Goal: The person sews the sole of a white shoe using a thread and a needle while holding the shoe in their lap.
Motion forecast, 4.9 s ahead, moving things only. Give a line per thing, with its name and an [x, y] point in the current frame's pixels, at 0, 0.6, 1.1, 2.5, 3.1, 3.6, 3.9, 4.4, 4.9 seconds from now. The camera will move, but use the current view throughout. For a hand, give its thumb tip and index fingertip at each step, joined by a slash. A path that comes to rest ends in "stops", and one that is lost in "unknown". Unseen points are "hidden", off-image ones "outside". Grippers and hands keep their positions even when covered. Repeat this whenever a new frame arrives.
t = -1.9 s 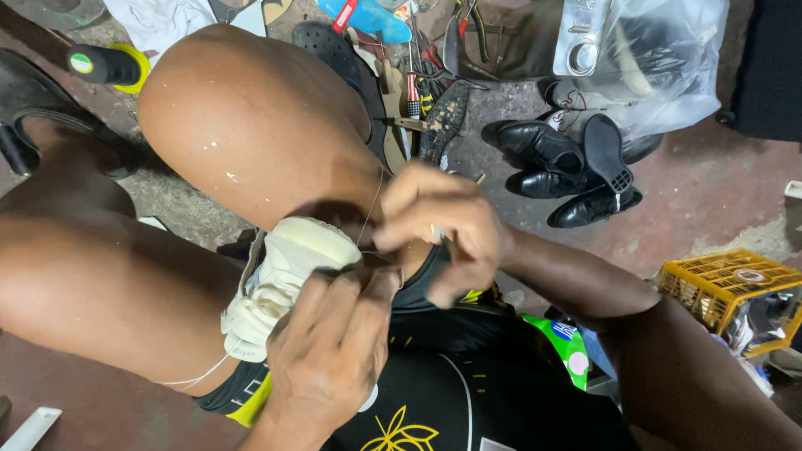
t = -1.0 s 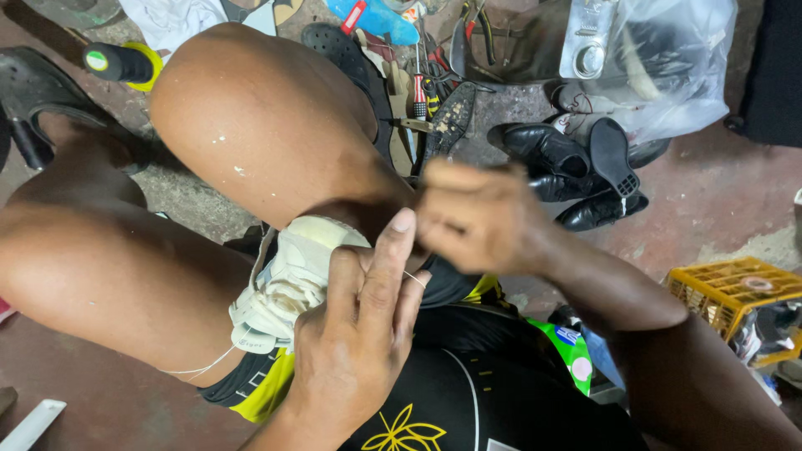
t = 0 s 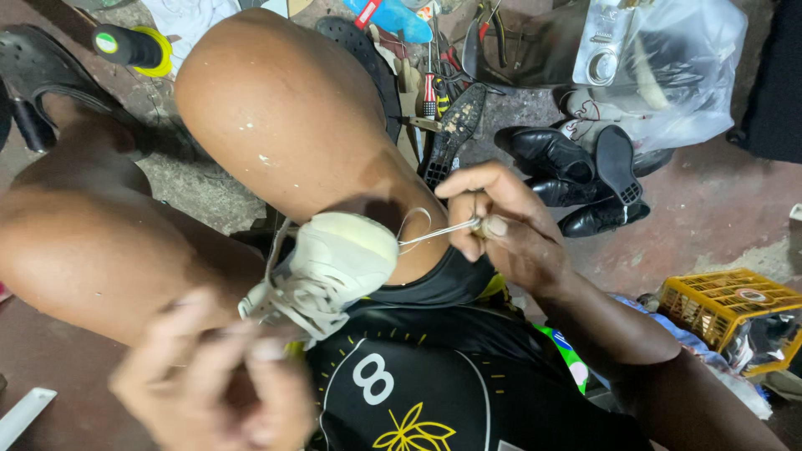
white sneaker: [326, 272] [332, 263] [335, 262] [338, 264] [344, 268] [345, 258] [342, 267] [311, 280] [304, 285]
brass-handled sewing awl: [477, 225] [456, 208] [463, 203] [443, 205] [446, 210] [444, 212] [439, 228] [448, 234] [488, 220]
white thread: [424, 236] [236, 341] [266, 349] [229, 355] [255, 371] [237, 351] [422, 228] [398, 246] [419, 249]
left hand: [269, 312]/[230, 293] [242, 348]/[236, 353] [267, 357]/[262, 358] [303, 346]/[295, 335] [227, 381]/[216, 390] [316, 320]/[302, 314] [307, 320]/[303, 306] [286, 315]/[294, 305] [275, 311]/[291, 307]
right hand: [465, 228]/[434, 195] [416, 250]/[418, 179] [419, 246]/[426, 174] [408, 237]/[408, 171] [411, 240]/[416, 176] [406, 241]/[411, 176] [395, 269]/[394, 192] [404, 317]/[389, 180] [459, 250]/[456, 245]

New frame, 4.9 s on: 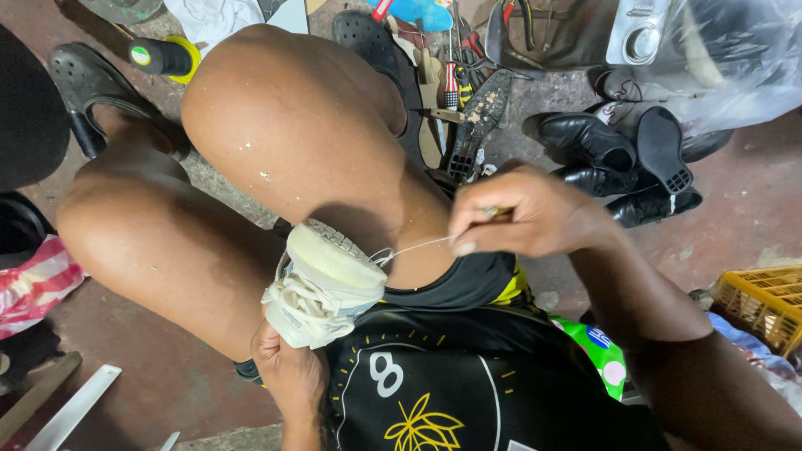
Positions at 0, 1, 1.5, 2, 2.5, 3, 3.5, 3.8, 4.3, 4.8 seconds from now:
white sneaker: [321, 283] [324, 291] [331, 291] [343, 293] [343, 291] [342, 281] [283, 301] [278, 337] [266, 337] [281, 314]
brass-handled sewing awl: [491, 212] [407, 232] [388, 230] [435, 229] [421, 136] [430, 192] [474, 207] [363, 298] [257, 370] [323, 320]
white thread: [417, 246] [385, 248] [392, 247] [403, 263] [404, 244] [417, 188] [362, 218] [378, 208] stops
left hand: [295, 309]/[310, 305] [314, 330]/[310, 294] [328, 322]/[324, 303] [327, 328]/[325, 301] [326, 328]/[325, 306] [369, 326]/[248, 277] [279, 361]/[203, 215] [228, 405]/[204, 230] [248, 407]/[209, 242] [292, 358]/[231, 239]
right hand: [462, 244]/[460, 239] [373, 295]/[362, 226] [373, 287]/[367, 225] [402, 264]/[419, 241] [419, 164]/[425, 189] [425, 149]/[421, 179] [466, 183]/[428, 188] [380, 302]/[346, 289] [317, 358]/[255, 369] [363, 344]/[299, 331]

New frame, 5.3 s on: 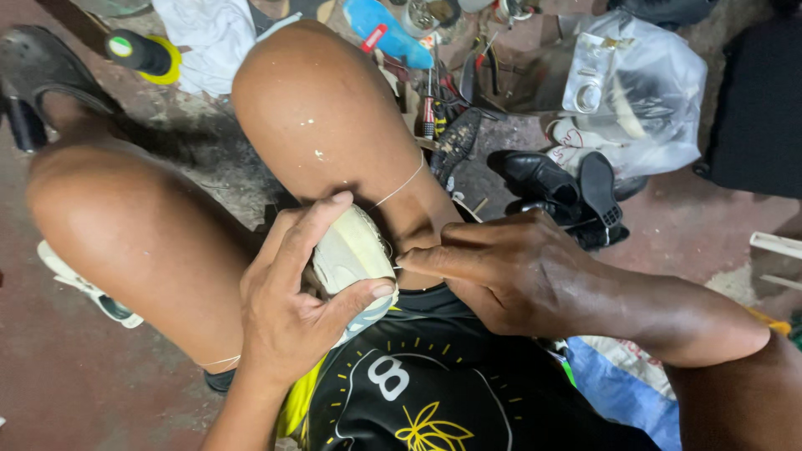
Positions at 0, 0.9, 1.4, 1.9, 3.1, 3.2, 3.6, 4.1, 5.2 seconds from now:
white sneaker: [353, 261] [387, 240] [383, 237] [377, 264] [389, 272] [389, 268] [380, 266] stops
brass-handled sewing awl: [399, 267] [425, 240] hidden hidden hidden hidden hidden hidden [488, 228]
white thread: [401, 185] [401, 185] [401, 185] [401, 185] [292, 362] [277, 391] [306, 317] [245, 369] [433, 182]
left hand: [391, 284]/[342, 196] [423, 255]/[379, 174] [419, 246]/[376, 168] [353, 310]/[275, 232] [285, 385]/[274, 382] [253, 415]/[255, 417] [274, 363]/[253, 345] [361, 351]/[343, 340] [393, 310]/[384, 283]
right hand: [458, 280]/[412, 254] [461, 255]/[443, 231] [452, 240]/[434, 221] [468, 263]/[462, 251] [420, 278]/[420, 272] [418, 275]/[422, 273] [397, 279]/[406, 278] [401, 283]/[418, 283] [490, 234]/[472, 215]

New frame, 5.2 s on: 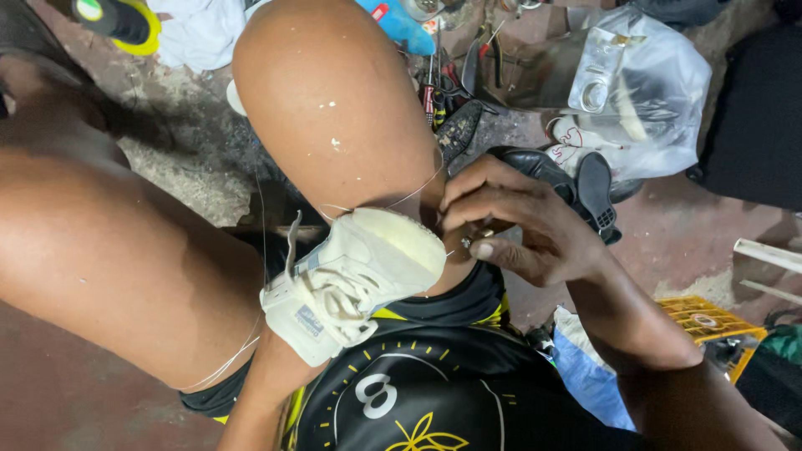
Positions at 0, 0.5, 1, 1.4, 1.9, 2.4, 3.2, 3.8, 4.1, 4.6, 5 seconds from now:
white sneaker: [351, 278] [395, 237] [417, 196] [320, 266] [300, 287] [314, 270] [355, 209] [365, 209] [351, 234] [341, 234] [359, 217]
brass-handled sewing awl: [469, 242] hidden hidden hidden [404, 231] [465, 206] [455, 206] [487, 187] [547, 199] [501, 172] [486, 197]
white thread: [414, 192] [414, 192] [414, 192] [412, 200] [410, 210] [434, 211] [438, 202] [499, 191] [519, 216] [470, 199] [475, 195]
left hand: [366, 321]/[358, 292] [397, 305]/[404, 285] [407, 278]/[406, 258] [329, 314]/[326, 286] [291, 335]/[298, 303] [272, 329]/[263, 302] [397, 261]/[391, 228] [441, 235]/[438, 196] [435, 260]/[473, 195] [451, 265]/[454, 174] [473, 256]/[475, 159]
right hand: [471, 248]/[453, 227] [463, 238]/[450, 223] [433, 221]/[425, 206] [417, 252]/[420, 229] [409, 238]/[450, 188] [450, 228]/[493, 195] [418, 239]/[410, 205] [482, 207]/[470, 222] [525, 230]/[526, 238] [473, 165]/[474, 170] [587, 117]/[559, 90]

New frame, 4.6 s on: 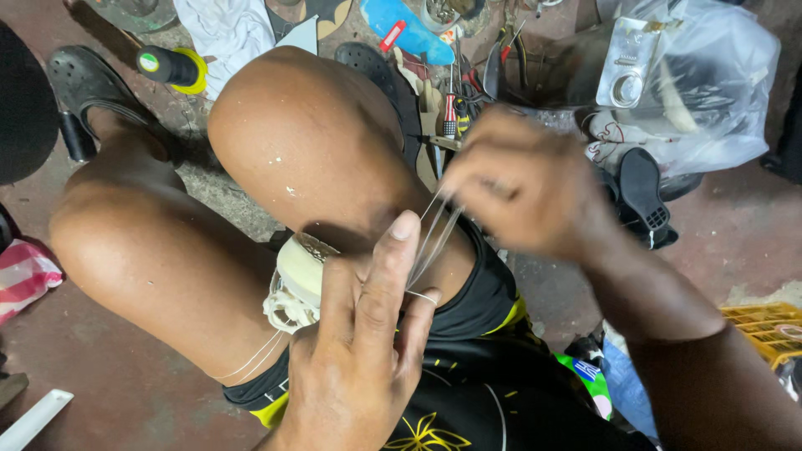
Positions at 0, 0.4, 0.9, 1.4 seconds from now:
white sneaker: [298, 282] [298, 274] [295, 281] [292, 307]
brass-handled sewing awl: [496, 188] [475, 219] [446, 262] [374, 262]
white thread: [429, 238] [432, 239] [421, 271] hidden
left hand: [429, 297]/[394, 222] [439, 294]/[398, 215] [388, 328]/[379, 302] [286, 341]/[256, 302]
right hand: [466, 182]/[466, 189] [592, 120]/[567, 86] [443, 280]/[413, 248] [330, 315]/[292, 228]

